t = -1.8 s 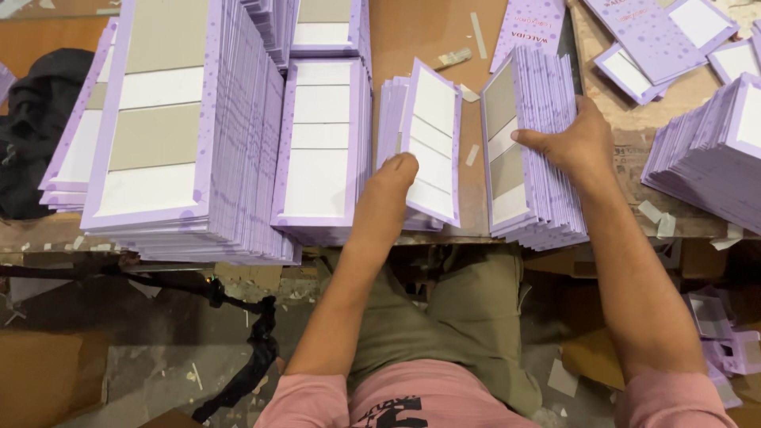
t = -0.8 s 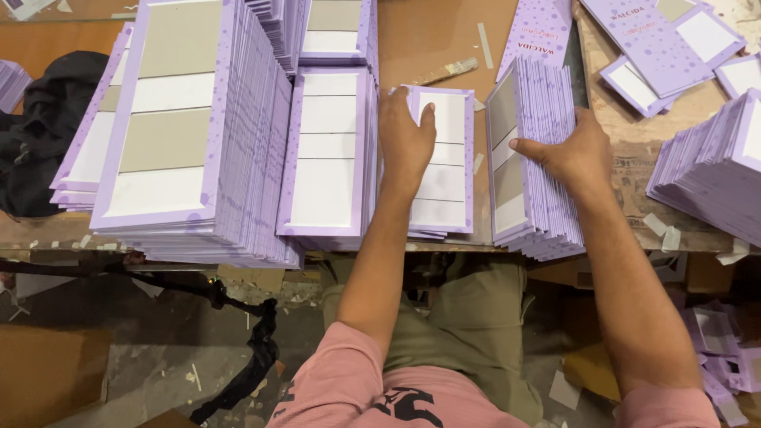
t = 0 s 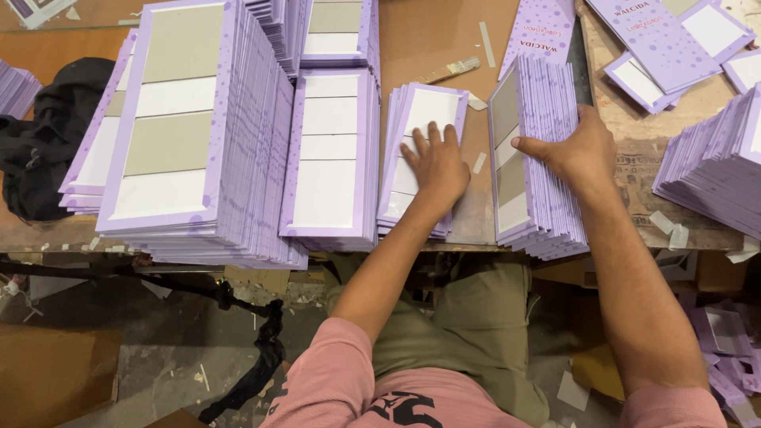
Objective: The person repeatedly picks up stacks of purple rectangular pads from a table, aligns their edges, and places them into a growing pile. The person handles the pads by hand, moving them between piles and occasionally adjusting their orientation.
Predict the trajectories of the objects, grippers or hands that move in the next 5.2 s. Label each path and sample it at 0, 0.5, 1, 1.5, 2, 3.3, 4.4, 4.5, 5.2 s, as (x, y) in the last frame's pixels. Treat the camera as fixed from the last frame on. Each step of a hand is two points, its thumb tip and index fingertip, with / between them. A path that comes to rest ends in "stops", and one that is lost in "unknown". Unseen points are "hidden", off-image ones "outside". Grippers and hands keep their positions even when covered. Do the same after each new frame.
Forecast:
purple pad with two gray panels: (508, 152) (509, 152) (510, 151) (510, 156) (507, 159) (508, 155) (508, 168) (508, 167) (434, 110)
purple pad with gray end panel: hidden hidden hidden hidden hidden hidden (498, 129) (498, 126) (511, 146)
left hand: (456, 168)/(447, 128) (453, 138)/(423, 105) (412, 114)/(398, 103) (521, 116)/(504, 83) (517, 111)/(492, 87) (518, 108)/(510, 109) (525, 266)/(506, 208) (524, 264)/(507, 206) (489, 154)/(473, 110)

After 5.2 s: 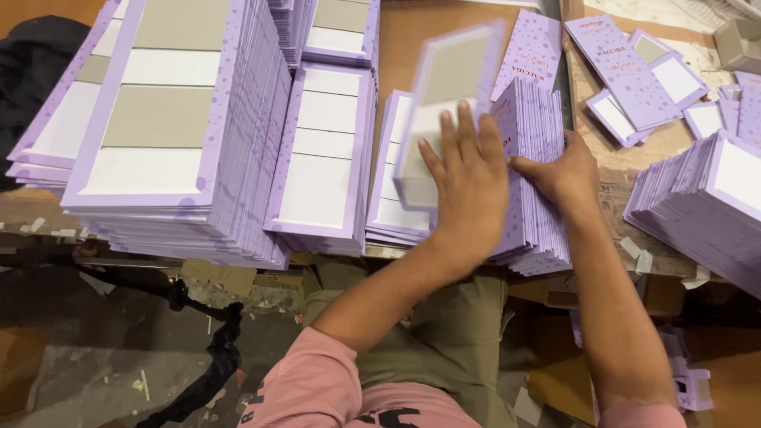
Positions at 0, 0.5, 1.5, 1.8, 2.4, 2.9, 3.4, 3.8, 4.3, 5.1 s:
purple pad with two gray panels: (446, 117) (406, 156) (418, 164) stops
purple pad with gray end panel: (505, 160) (500, 171) (508, 167) (510, 165) (511, 165) (511, 166) (509, 165) (503, 167) (480, 173) (496, 158)
left hand: (492, 165)/(482, 121) (449, 201)/(451, 177) (516, 175)/(494, 145) (520, 172)/(495, 140) (531, 166)/(496, 133) (522, 163)/(503, 130) (515, 167)/(494, 138) (516, 167)/(496, 139) (485, 190)/(460, 141) (474, 153)/(462, 145)
right hand: (513, 165)/(556, 137) (512, 167)/(553, 142) (528, 143)/(559, 136) (527, 144)/(555, 138) (524, 146)/(554, 141) (523, 147)/(556, 141) (512, 158)/(558, 139) (511, 157)/(551, 137) (524, 159)/(554, 142) (526, 160)/(557, 140)

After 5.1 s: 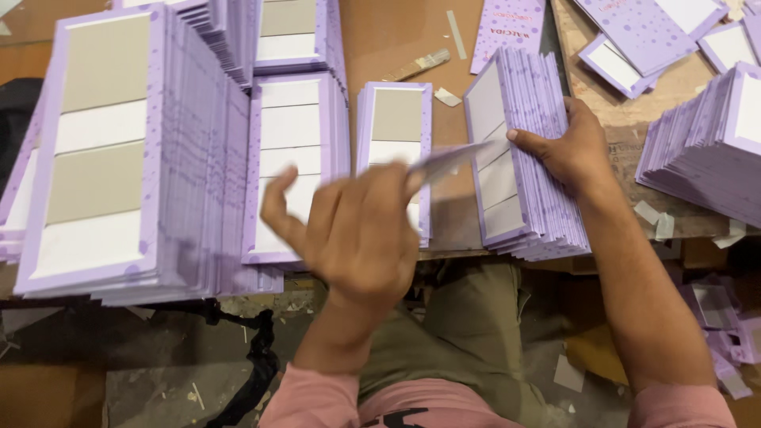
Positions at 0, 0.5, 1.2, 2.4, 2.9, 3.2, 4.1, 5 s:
purple pad with gray end panel: (449, 159) (429, 126) (393, 159) (393, 159) (393, 159) (393, 159) hidden hidden
purple pad with white panels: (493, 151) (494, 152) (492, 151) (493, 152) (490, 156) (476, 149) (406, 131) (403, 159)
left hand: (414, 165)/(398, 158) outside (463, 60)/(453, 55) (508, 91)/(483, 71) (508, 90)/(473, 75) (500, 192)/(477, 148) (450, 163)/(420, 129) (524, 174)/(502, 146)

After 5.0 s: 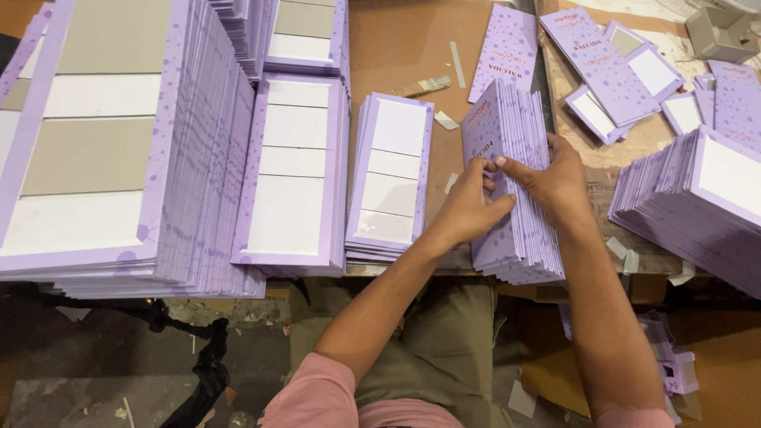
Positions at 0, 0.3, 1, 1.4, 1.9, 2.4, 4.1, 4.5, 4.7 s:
purple pad with gray stripe: (482, 175) (484, 174) (488, 173) (487, 171) (487, 173) (463, 165) (421, 122) (400, 167) (393, 176)
left hand: (511, 197)/(491, 169) (504, 194)/(482, 165) (510, 183)/(476, 152) (506, 184)/(478, 155) (509, 184)/(479, 156) (468, 198)/(454, 169) (500, 27)/(460, 36) (462, 90)/(433, 90) (480, 81)/(467, 64)
right hand: (500, 159)/(527, 138) (499, 158)/(528, 137) (499, 162)/(529, 141) (500, 164)/(538, 138) stops

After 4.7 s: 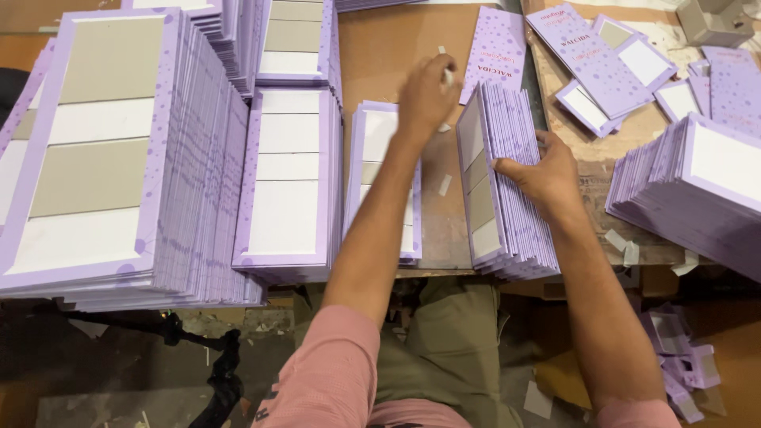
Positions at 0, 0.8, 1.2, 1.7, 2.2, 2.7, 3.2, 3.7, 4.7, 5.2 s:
purple pad with gray middle panels: (477, 177) (450, 179) (400, 148) (386, 181) (386, 181) (386, 181) (386, 181) (386, 181) (386, 181) hidden
purple pad with gray end panel: hidden (476, 178) (475, 179) (476, 179) (479, 175) (482, 175) (466, 171) (424, 165) hidden (388, 169)
purple pad with white panels: hidden hidden hidden hidden hidden hidden (481, 173) (481, 179) (487, 207) (490, 178)
left hand: (465, 83)/(452, 68) (472, 263)/(458, 221) (432, 226)/(409, 185) (460, 223)/(443, 199) (509, 221)/(481, 185) (505, 211)/(474, 184) (489, 214)/(467, 183) (406, 210)/(398, 179) unknown

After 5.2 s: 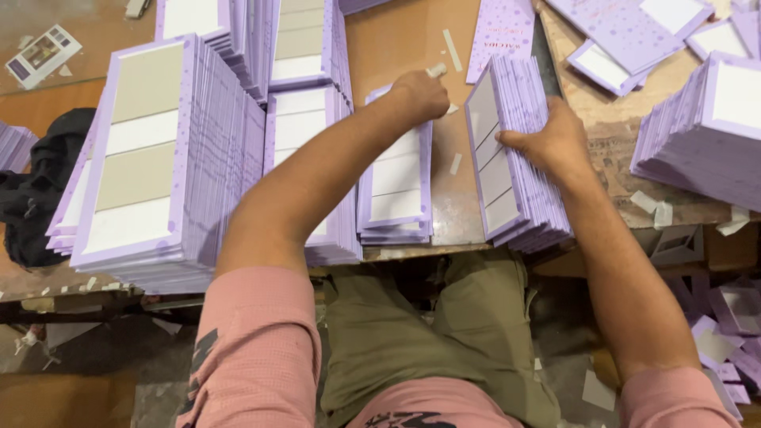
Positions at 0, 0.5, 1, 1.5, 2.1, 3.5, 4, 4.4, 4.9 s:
purple pad with white panels: (491, 151) (488, 152) (481, 147) (483, 146) (481, 146) (414, 107) (389, 159) (395, 163) (395, 163)
left hand: (428, 105)/(433, 107) (502, 142)/(488, 93) (511, 177)/(482, 135) (504, 172)/(474, 141) (509, 167)/(479, 141) (469, 157)/(439, 110) (441, 187)/(423, 157) (503, 175)/(468, 132) (505, 169)/(472, 139)
right hand: (500, 138)/(532, 111) (496, 134)/(524, 108) (492, 136)/(517, 112) (488, 135)/(512, 115) (487, 137)/(510, 117) (484, 138)/(508, 115) (483, 137)/(508, 118) (497, 122)/(516, 117) (500, 121)/(521, 114)

